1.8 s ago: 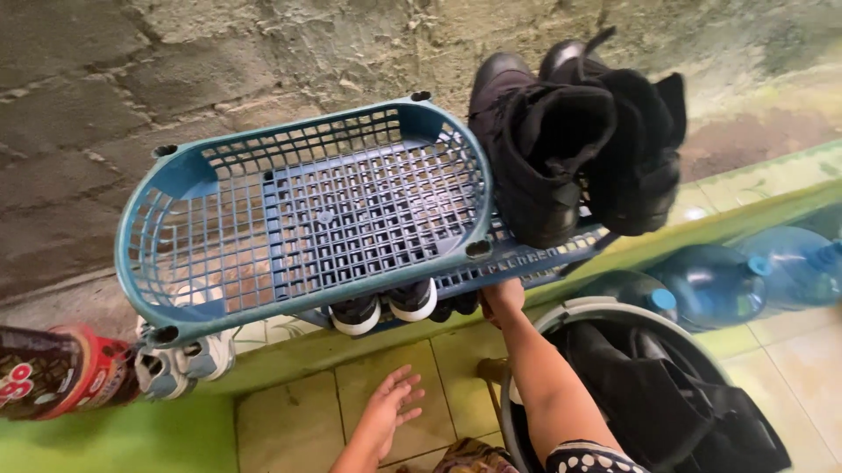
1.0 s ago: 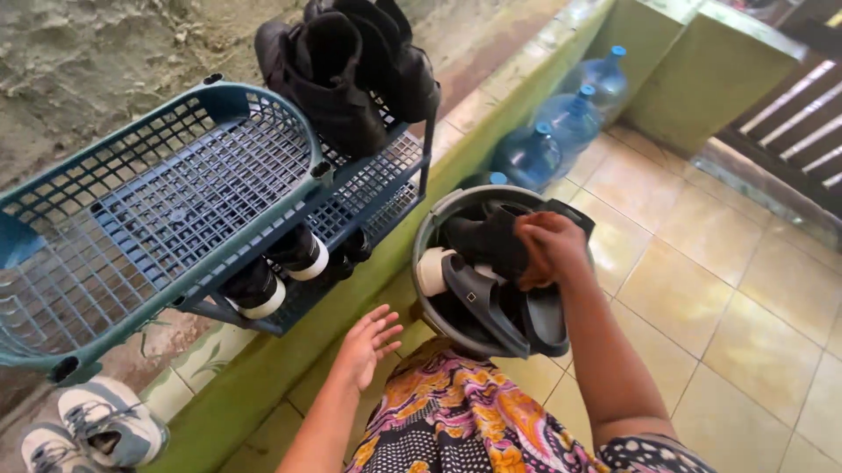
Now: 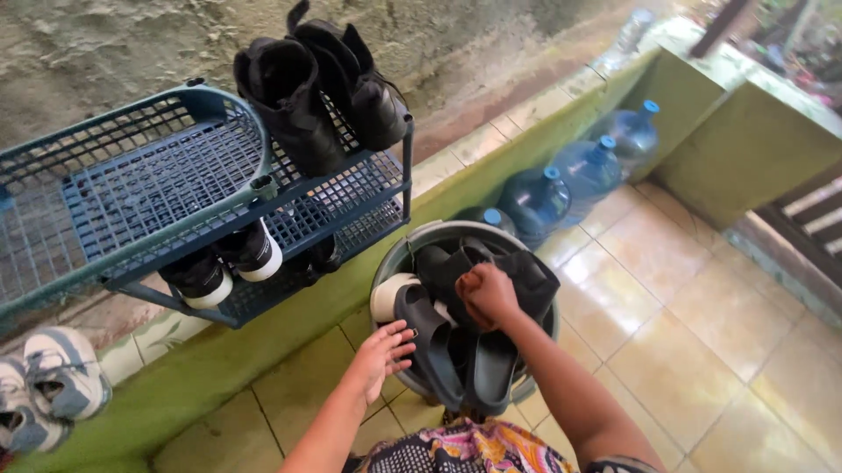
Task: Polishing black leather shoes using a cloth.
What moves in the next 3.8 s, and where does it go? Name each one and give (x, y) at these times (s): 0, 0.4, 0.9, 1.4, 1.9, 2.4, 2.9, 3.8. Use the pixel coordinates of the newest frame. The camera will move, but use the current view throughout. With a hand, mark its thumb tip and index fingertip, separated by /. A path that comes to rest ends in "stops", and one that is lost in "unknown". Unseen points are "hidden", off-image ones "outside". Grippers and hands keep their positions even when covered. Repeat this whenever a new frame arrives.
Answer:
black leather ankle boot: (447, 273) (439, 266) (408, 276) (397, 298) (394, 331) (394, 323) (393, 317) (381, 276)
orange cloth: (470, 297) (466, 314) (463, 330) (462, 273) (408, 309) (426, 317) (453, 287) (428, 312)
left hand: (397, 334)/(404, 324) (416, 317)/(428, 316) (376, 318)/(422, 312) (344, 336)/(409, 338) (378, 339)/(420, 335) (391, 333)/(442, 343) (378, 332)/(426, 336) (382, 338)/(364, 308)
right hand: (469, 283)/(470, 278) (461, 303)/(470, 290) (484, 352)/(483, 334) (480, 265)/(487, 255) (408, 371)/(397, 339) (425, 340)/(418, 330) (429, 344)/(413, 316) (432, 315)/(433, 274)

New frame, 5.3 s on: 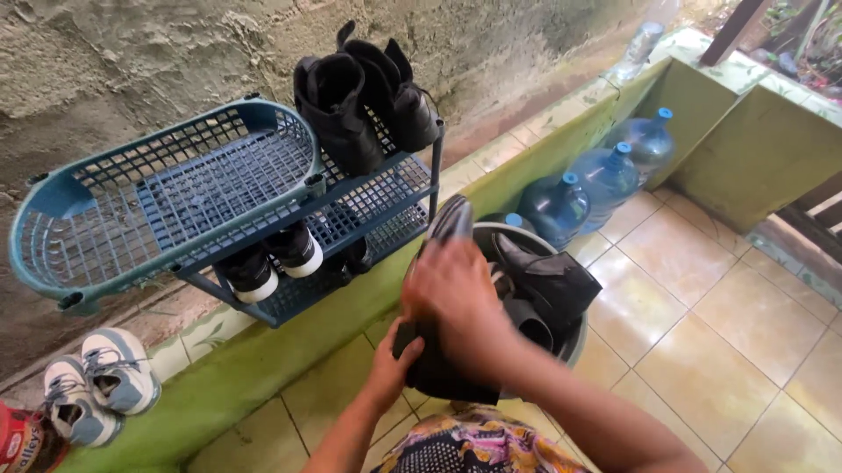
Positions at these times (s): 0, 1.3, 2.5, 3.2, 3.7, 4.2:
black leather ankle boot: (434, 322) (437, 303) (437, 377) (444, 380) (440, 366) (447, 356)
orange cloth: (418, 292) (473, 303) (418, 316) (422, 309) (430, 284) (470, 240)
left hand: (422, 339)/(418, 322) (423, 348)/(416, 316) (433, 342)/(425, 305) (432, 345)/(428, 311) (428, 344)/(411, 304) (437, 355)/(414, 296)
right hand: (433, 311)/(411, 278) (463, 319)/(471, 270) (430, 311)/(426, 267) (428, 299)/(440, 249) (432, 302)/(437, 252) (437, 267)/(434, 249)

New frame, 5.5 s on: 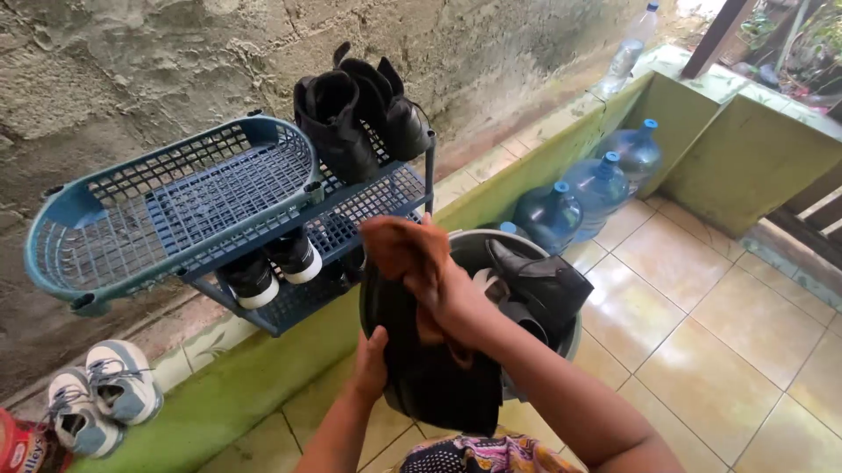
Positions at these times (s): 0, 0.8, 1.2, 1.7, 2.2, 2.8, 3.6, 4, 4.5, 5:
black leather ankle boot: (421, 344) (424, 339) (415, 348) (381, 349) (398, 343) (415, 347) (435, 296) (429, 299) (427, 281) (424, 306)
orange cloth: (405, 254) (427, 303) (432, 314) (412, 299) (410, 264) (395, 287) (485, 304) (460, 322) (423, 333) (474, 314)
left hand: (382, 328)/(389, 296) (386, 322)/(404, 297) (360, 309)/(405, 292) (376, 296)/(425, 289) (367, 294)/(423, 292) (356, 307)/(398, 291) (358, 277)/(428, 271) (407, 289)/(434, 279) (396, 300)/(415, 264) (393, 325)/(411, 279)
right hand: (416, 290)/(423, 226) (424, 314)/(429, 244) (433, 335)/(411, 286) (421, 316)/(401, 281) (404, 287)/(387, 257) (405, 296)/(395, 245) (485, 307)/(463, 292) (459, 354)/(426, 303) (434, 317)/(409, 274) (471, 292)/(457, 264)

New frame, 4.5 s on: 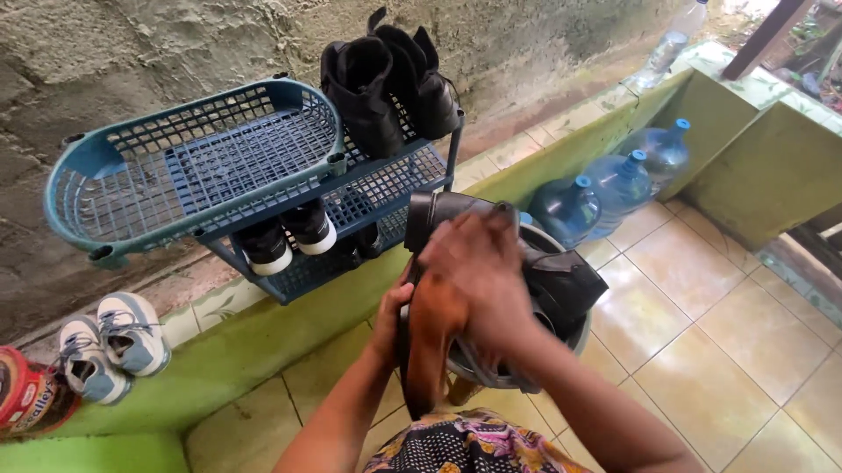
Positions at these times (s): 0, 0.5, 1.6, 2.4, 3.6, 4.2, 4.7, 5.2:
black leather ankle boot: (441, 269) (435, 294) (439, 324) (444, 306) (443, 301) (435, 284) (429, 275) (419, 283)
orange cloth: (434, 322) (490, 308) (433, 258) (462, 245) (446, 216) (417, 303) (416, 315) (418, 339)
left hand: (408, 286)/(429, 250) (403, 311)/(423, 265) (436, 337)/(427, 281) (431, 330)/(421, 280) (430, 334)/(416, 278) (418, 328)/(410, 276) (410, 326)/(404, 282) (402, 323)/(388, 276)
right hand: (446, 306)/(424, 261) (488, 285)/(477, 254) (444, 294)/(429, 269) (477, 260)/(476, 219) (460, 242)/(449, 201) (445, 299)/(430, 266) (451, 321)/(436, 269) (460, 336)/(438, 307)

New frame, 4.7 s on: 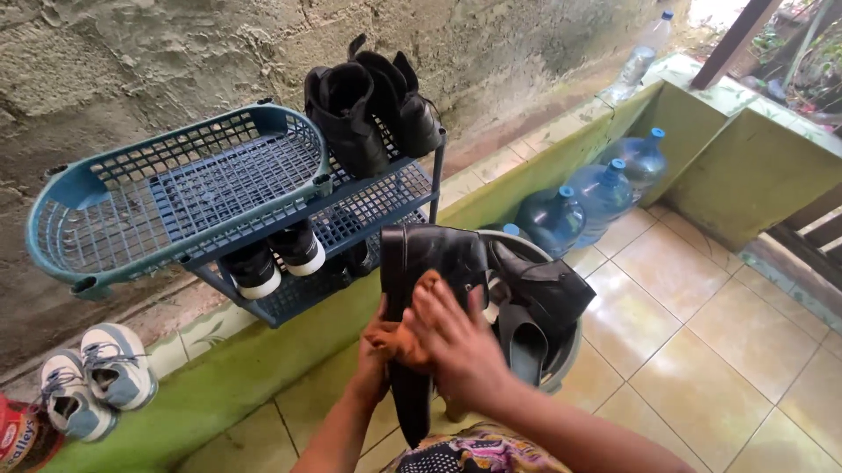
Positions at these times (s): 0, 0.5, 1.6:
black leather ankle boot: (418, 292) (409, 300) (398, 303)
orange cloth: (405, 332) (408, 356) (424, 358)
left hand: (400, 343)/(394, 299) (392, 341)/(377, 295) (384, 345)/(373, 294)
right hand: (441, 336)/(423, 285) (450, 351)/(427, 323) (450, 362)/(426, 331)

